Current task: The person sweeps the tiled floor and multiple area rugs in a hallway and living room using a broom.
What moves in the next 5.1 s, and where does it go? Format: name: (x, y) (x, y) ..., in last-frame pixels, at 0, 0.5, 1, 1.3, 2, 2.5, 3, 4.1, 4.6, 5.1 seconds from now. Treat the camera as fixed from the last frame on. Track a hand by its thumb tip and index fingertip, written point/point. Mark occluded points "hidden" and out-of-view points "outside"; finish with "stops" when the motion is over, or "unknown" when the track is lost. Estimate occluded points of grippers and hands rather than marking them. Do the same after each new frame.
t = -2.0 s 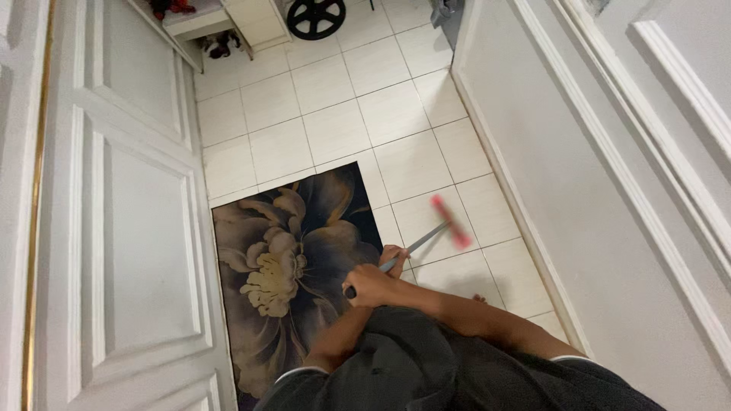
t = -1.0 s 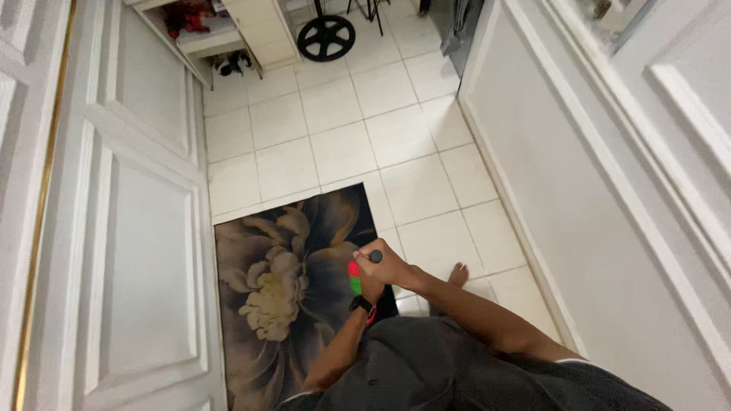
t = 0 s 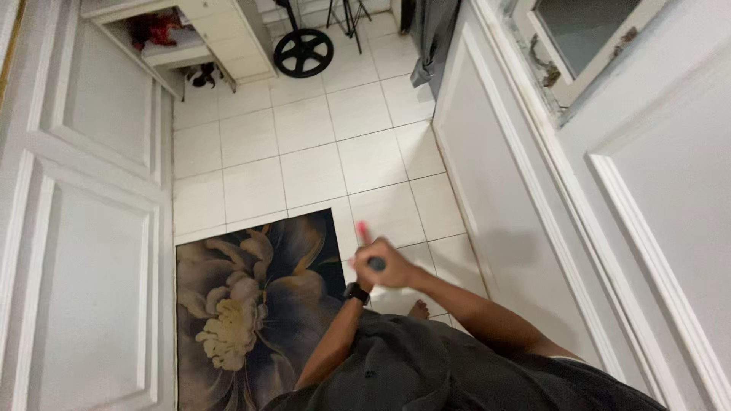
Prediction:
red and green broom with gray handle: (364, 235) (331, 229) (410, 210) (320, 266) (340, 203) (372, 161) (293, 155) (400, 91) (351, 118) (474, 88)
left hand: (386, 250)/(385, 256) (355, 243)/(354, 246) (357, 230)/(359, 229) (352, 227)/(354, 222) (338, 222)/(336, 220) (385, 197)/(384, 188) (360, 152)/(356, 158) (397, 115)/(395, 116) (390, 115)/(389, 117) (408, 111)/(407, 109)
right hand: (351, 267)/(368, 278) (317, 252)/(334, 260) (300, 245)/(302, 248) (305, 206)/(326, 222) (285, 221)/(300, 230) (340, 180)/(363, 191) (368, 141)/(376, 153) (378, 70)/(398, 82) (376, 80)/(388, 91) (383, 96)/(382, 97)

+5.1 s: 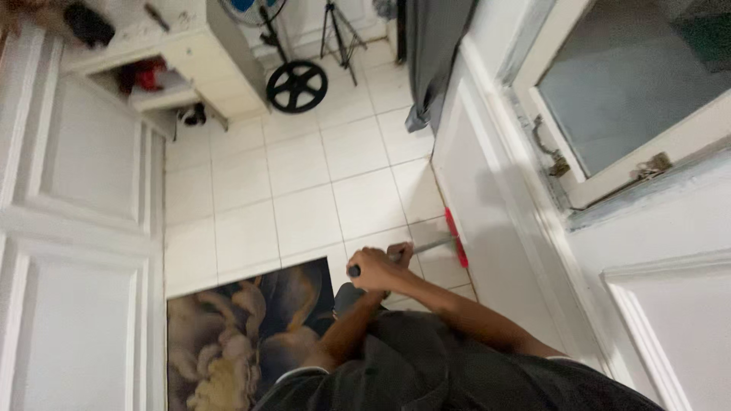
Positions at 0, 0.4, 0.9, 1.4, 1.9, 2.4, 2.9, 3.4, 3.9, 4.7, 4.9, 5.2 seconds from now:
red and green broom with gray handle: (453, 239) (457, 253) (483, 298) (478, 306) (374, 373) outside (430, 290) (378, 364) (405, 350) (459, 324) (457, 334) outside
left hand: (383, 254)/(382, 251) (417, 261)/(413, 255) (447, 286)/(451, 283) (461, 325)/(464, 323) (354, 404)/(357, 401) (296, 396)/(292, 389) (385, 336)/(387, 322) (371, 340)/(374, 343) (384, 336)/(391, 330) (412, 343)/(415, 337) (404, 348)/(407, 343) (350, 397)/(350, 390)
right hand: (355, 278)/(354, 280) (367, 274)/(380, 280) (414, 258)/(424, 271) (454, 309)/(447, 320) outside outside/(260, 394) (349, 356)/(342, 335) (402, 321)/(375, 314) (403, 316)/(387, 308) (402, 359)/(392, 337) (391, 371)/(383, 347) outside

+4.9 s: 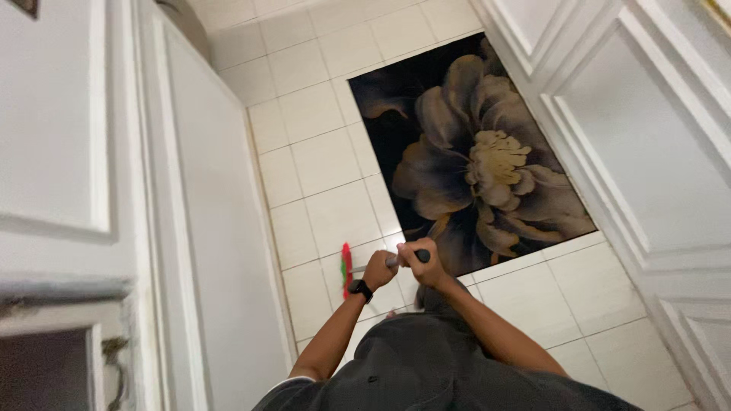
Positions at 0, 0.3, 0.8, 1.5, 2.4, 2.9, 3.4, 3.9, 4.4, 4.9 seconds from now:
red and green broom with gray handle: (346, 269) (401, 216) (493, 124) (356, 127) (275, 151) (391, 56) (312, 111) (389, 37) (401, 48) (348, 47)
left hand: (396, 263)/(394, 267) (445, 230)/(446, 234) (473, 157)/(468, 163) (367, 158)/(366, 167) (340, 154)/(338, 160) (399, 91)/(396, 101) (375, 104)/(372, 107) (420, 61)/(417, 69) (432, 66)/(425, 72) (382, 74)/(377, 83)
right hand: (400, 246)/(406, 265) (453, 189)/(457, 213) (425, 167)/(444, 173) (318, 126)/(337, 143) (337, 100)/(346, 120) (351, 71)/(367, 80) (385, 51)/(395, 64) outside/(417, 4) (419, 6)/(425, 23) (353, 18)/(363, 33)

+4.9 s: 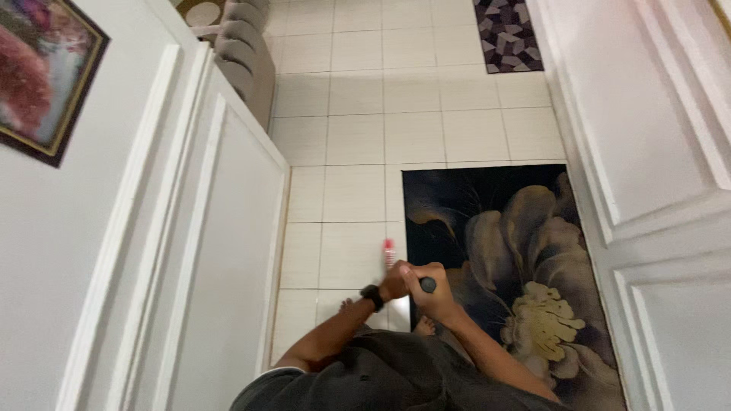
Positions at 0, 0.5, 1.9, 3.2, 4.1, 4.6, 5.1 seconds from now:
red and green broom with gray handle: (388, 256) (371, 289) (373, 213) (430, 136) (296, 103) (320, 37) (347, 44)
left hand: (421, 278)/(412, 282) (389, 260)/(388, 252) (372, 212)/(372, 221) (398, 161)/(389, 163) (306, 137)/(309, 146) (332, 82)/(332, 81) (359, 69)/(364, 70)
right hand: (402, 270)/(409, 289) (341, 233)/(351, 253) (320, 214)/(340, 225) (333, 134)/(341, 144) (267, 135)/(275, 140) (304, 92)/(310, 96) (333, 62)/(341, 68)

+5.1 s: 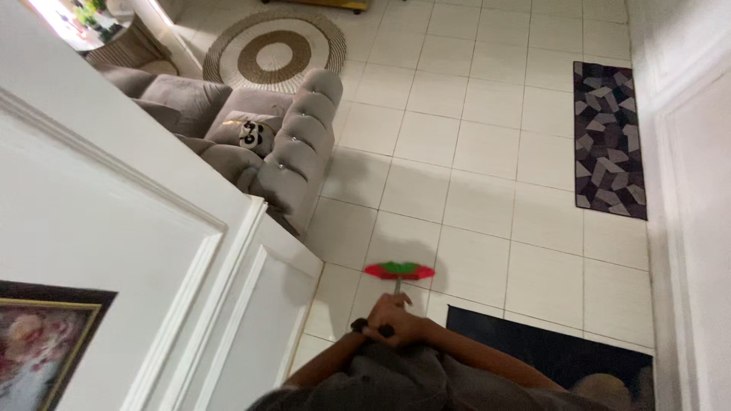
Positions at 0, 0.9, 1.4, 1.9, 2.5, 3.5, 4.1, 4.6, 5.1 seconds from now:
red and green broom with gray handle: (399, 272) (383, 153) (375, 79) (373, 72) (384, 35) outside outside outside outside
left hand: (407, 303)/(413, 299) (385, 182)/(384, 166) (393, 124)/(386, 132) (397, 117)/(384, 123) (414, 54)/(404, 63) (401, 1)/(395, 7) outside outside outside
right hand: (366, 334)/(376, 336) (386, 170)/(389, 177) (371, 136)/(376, 137) (369, 116)/(379, 121) (387, 71)/(395, 75) (376, 5)/(383, 9) outside/(395, 1) outside outside

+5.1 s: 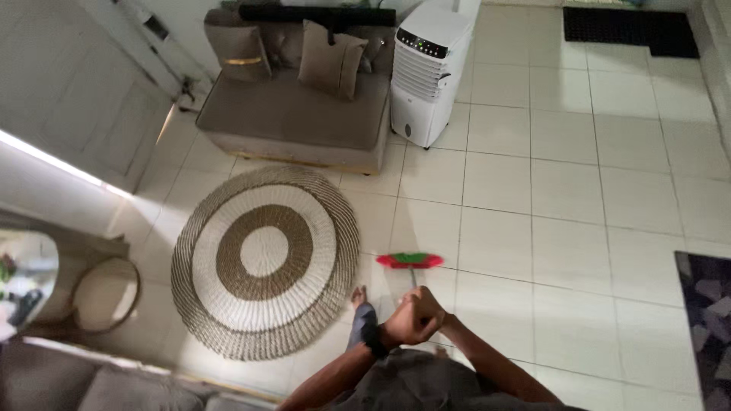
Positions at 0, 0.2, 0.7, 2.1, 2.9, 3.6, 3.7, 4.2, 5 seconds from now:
red and green broom with gray handle: (410, 260) (414, 225) (397, 152) (470, 152) (554, 200) (527, 243) (501, 246) (498, 255) (559, 241)
left hand: (442, 314)/(425, 321) (427, 244)/(418, 253) (411, 209)/(404, 215) (466, 204)/(454, 205) (437, 275)/(425, 262) (452, 286)/(443, 275) (434, 284)/(427, 269) (436, 290)/(428, 269) (447, 292)/(438, 276)
right hand: (400, 304)/(410, 305) (392, 248)/(401, 249) (383, 211)/(391, 214) (434, 189)/(437, 193) (452, 238)/(453, 241) (462, 254)/(468, 253) (447, 260)/(453, 259) (442, 267)/(445, 264) (468, 259)/(470, 253)

